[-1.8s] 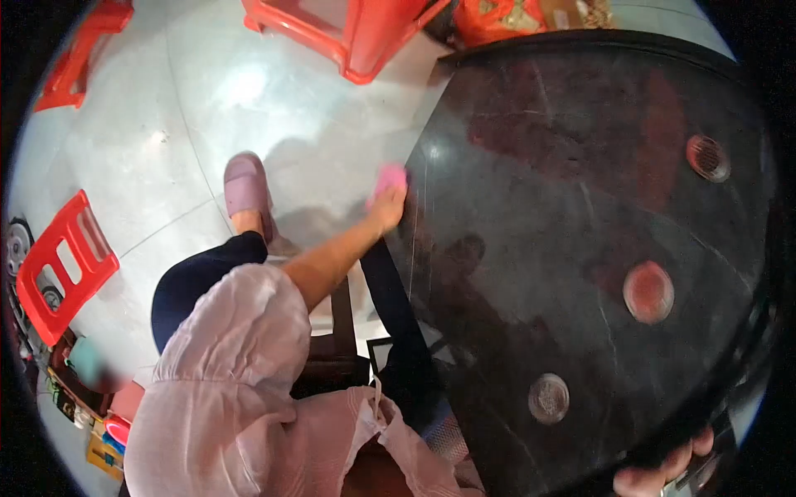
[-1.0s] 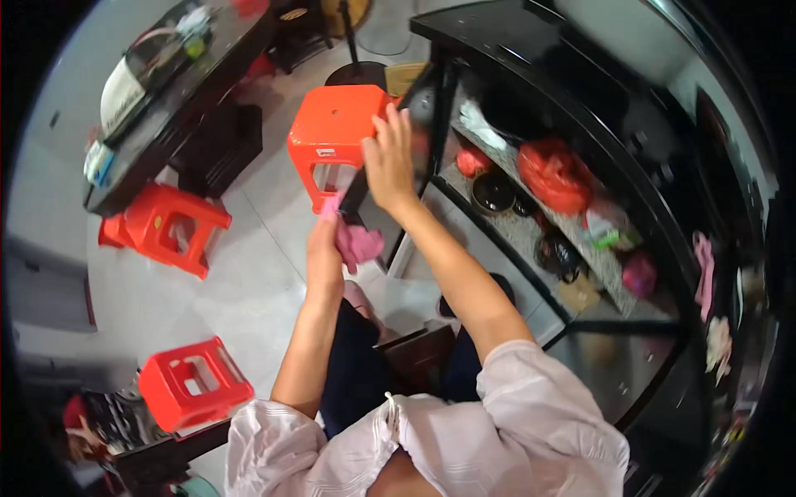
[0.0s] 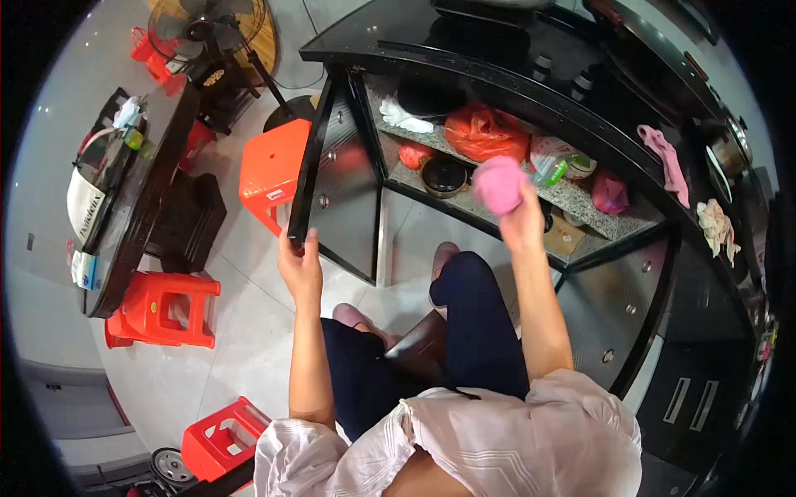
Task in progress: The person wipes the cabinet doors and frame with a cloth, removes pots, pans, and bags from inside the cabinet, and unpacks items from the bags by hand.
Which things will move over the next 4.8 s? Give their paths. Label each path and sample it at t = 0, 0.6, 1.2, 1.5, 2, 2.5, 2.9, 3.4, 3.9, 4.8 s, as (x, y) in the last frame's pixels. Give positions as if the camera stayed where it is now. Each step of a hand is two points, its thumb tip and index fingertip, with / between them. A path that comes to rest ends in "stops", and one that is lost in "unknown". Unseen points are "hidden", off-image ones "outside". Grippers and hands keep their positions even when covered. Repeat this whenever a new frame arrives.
pink cleaning cloth: (499, 184) (360, 73) (588, 161) (652, 226) (648, 132) (620, 123) stops
black-framed cabinet door: (341, 180) (317, 182) (323, 179) (317, 182) stops
left hand: (313, 233)/(298, 221) (264, 241)/(258, 240) (248, 237)/(237, 236) (276, 266)/(255, 243) unknown
right hand: (520, 181)/(514, 169) (351, 85)/(348, 83) (572, 160)/(567, 147) (645, 214)/(642, 215) (678, 120)/(680, 120) (657, 168)/(662, 148) (671, 199)/(680, 178) (655, 304)/(674, 276) (547, 223)/(554, 198) (544, 119)/(536, 122)

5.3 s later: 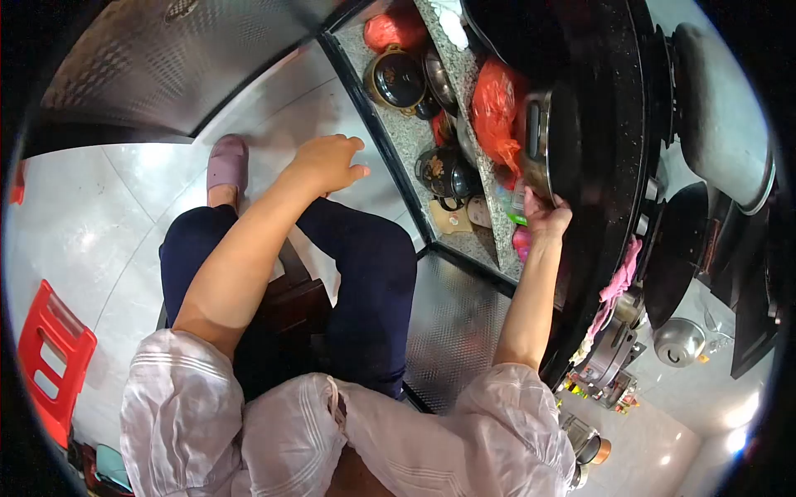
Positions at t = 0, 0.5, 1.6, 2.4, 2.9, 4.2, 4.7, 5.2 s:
two-handled steel pot: (550, 144) (537, 143) (364, 216) (320, 153) (316, 152) (298, 148) (292, 141) (282, 142)
black nested pans: (516, 35) (516, 35) hidden (511, 17) (509, 15) (319, 170) (306, 150) (301, 147)
left hand: (364, 170)/(357, 148) (398, 176)/(384, 148) (286, 251)/(289, 230) (257, 200)/(248, 160) (258, 194)/(247, 157) (245, 188)/(235, 168) (248, 178)/(247, 177) (246, 179)/(246, 179)
right hand: (557, 191)/(543, 178) (544, 208)/(536, 195) (428, 263)/(419, 249) (506, 45)/(497, 41) (517, 63)/(512, 64) (368, 188)/(368, 186) (336, 174)/(338, 179) (325, 172)/(326, 172)

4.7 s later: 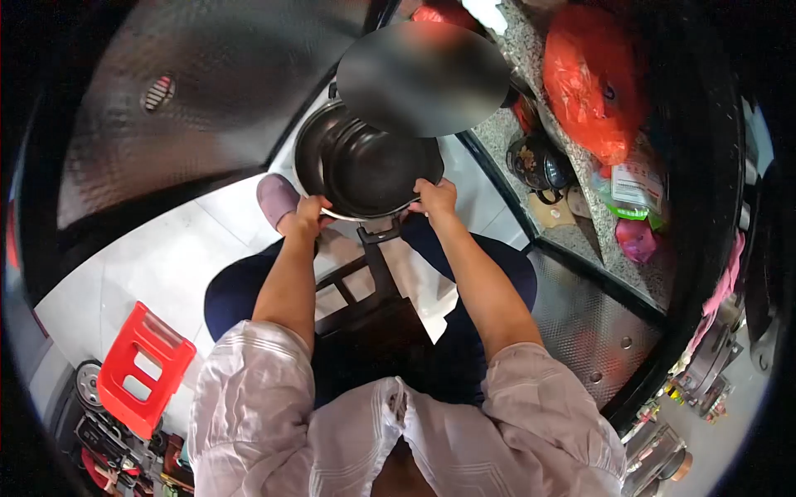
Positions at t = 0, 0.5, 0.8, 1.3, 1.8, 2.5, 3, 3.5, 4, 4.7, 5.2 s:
black-framed cabinet door: (180, 112) (180, 112) (180, 112) (180, 112) (180, 112) (219, 55) (225, 12) (213, 44) (218, 58) stops
two-handled steel pot: (366, 155) (358, 157) (357, 159) (346, 164) (345, 164) (348, 113) stops
black nested pans: (379, 165) (375, 159) (370, 157) (356, 164) (354, 162) (353, 171) stops
red plastic bag with round contents: (593, 82) (593, 82) (593, 82) (593, 82) (593, 82) (599, 84) (598, 82) (595, 75) (587, 90) (507, 131) (393, 158)
left hand: (328, 199)/(327, 197) (329, 198)/(329, 197) (325, 199)/(326, 203) (317, 208)/(315, 204) (315, 195)/(318, 195) (239, 143)/(243, 152) (196, 130)/(204, 131) (224, 115)/(230, 120) (302, 98)/(307, 94) (388, 139)/(343, 72) (329, 125)/(313, 106)
right hand: (417, 184)/(421, 188) (406, 183)/(408, 182) (399, 182)/(401, 185) (376, 198)/(378, 201) (374, 202)/(375, 205) (613, 123)/(590, 116) (609, 128)/(586, 125) (595, 109)/(587, 107) (587, 132)/(575, 114) (544, 202)/(542, 179) (436, 198)/(436, 175)

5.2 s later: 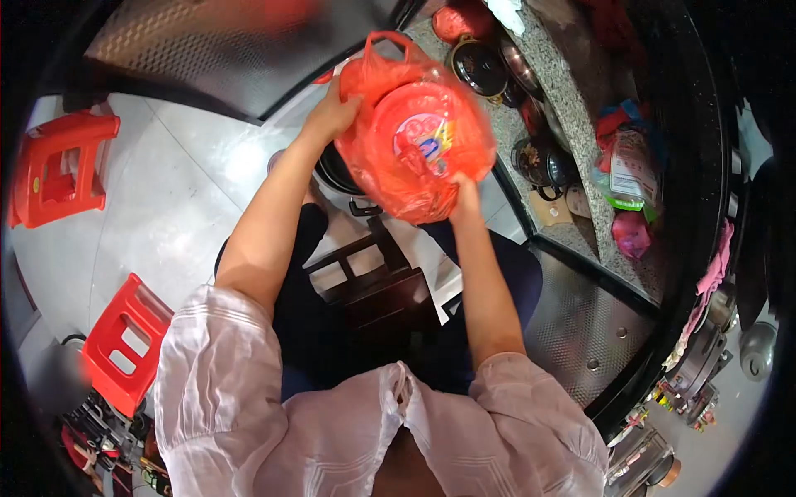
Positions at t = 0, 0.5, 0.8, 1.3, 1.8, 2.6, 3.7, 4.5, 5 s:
red plastic bag with round contents: (414, 134) (379, 159) (397, 157) (399, 162) (392, 171) (456, 191) stops
blue and white packet of red plastic bags: (628, 162) (628, 162) (628, 162) (631, 160) (611, 181) (538, 155) (450, 184) (432, 148) (414, 143)
left hand: (359, 97)/(343, 80) (377, 123)/(368, 114) (396, 124)/(389, 110) (426, 138)/(418, 118) (430, 145)/(423, 122) (467, 126)/(447, 90) (434, 219)/(459, 205) (402, 143)/(400, 130) (388, 139)/(390, 119)
right hand: (449, 177)/(449, 157) (386, 192)/(383, 186) (424, 192)/(444, 181) (632, 175)/(624, 168) (616, 218)/(613, 210) (530, 221)/(528, 198) (494, 134)/(461, 131) (469, 112)/(467, 109) (458, 114)/(454, 102)

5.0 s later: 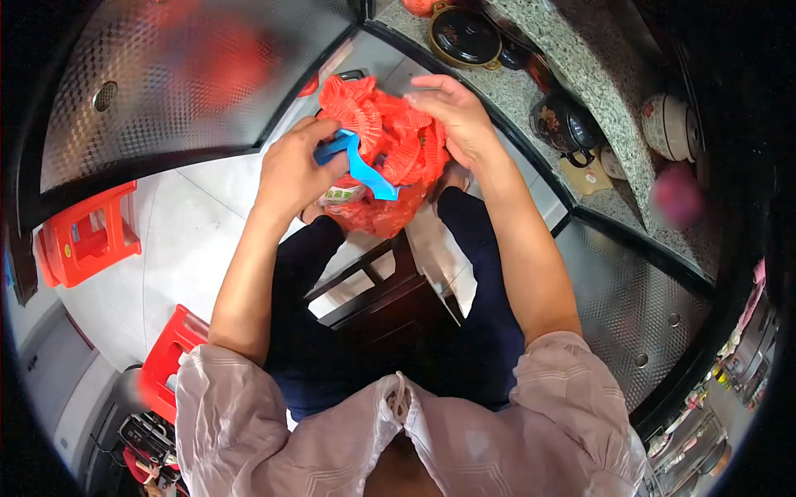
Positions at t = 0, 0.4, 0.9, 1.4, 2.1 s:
blue and white packet of red plastic bags: (371, 147) (340, 157) (393, 200) (358, 161) (388, 195)
left hand: (339, 151)/(339, 128) (303, 114)/(318, 108) (368, 154)/(372, 149) (319, 112)/(329, 123) (358, 134)/(361, 128)
right hand: (414, 97)/(409, 85) (363, 157)/(351, 139) (359, 172)/(355, 169) (394, 162)/(395, 158) (363, 178)/(356, 169)

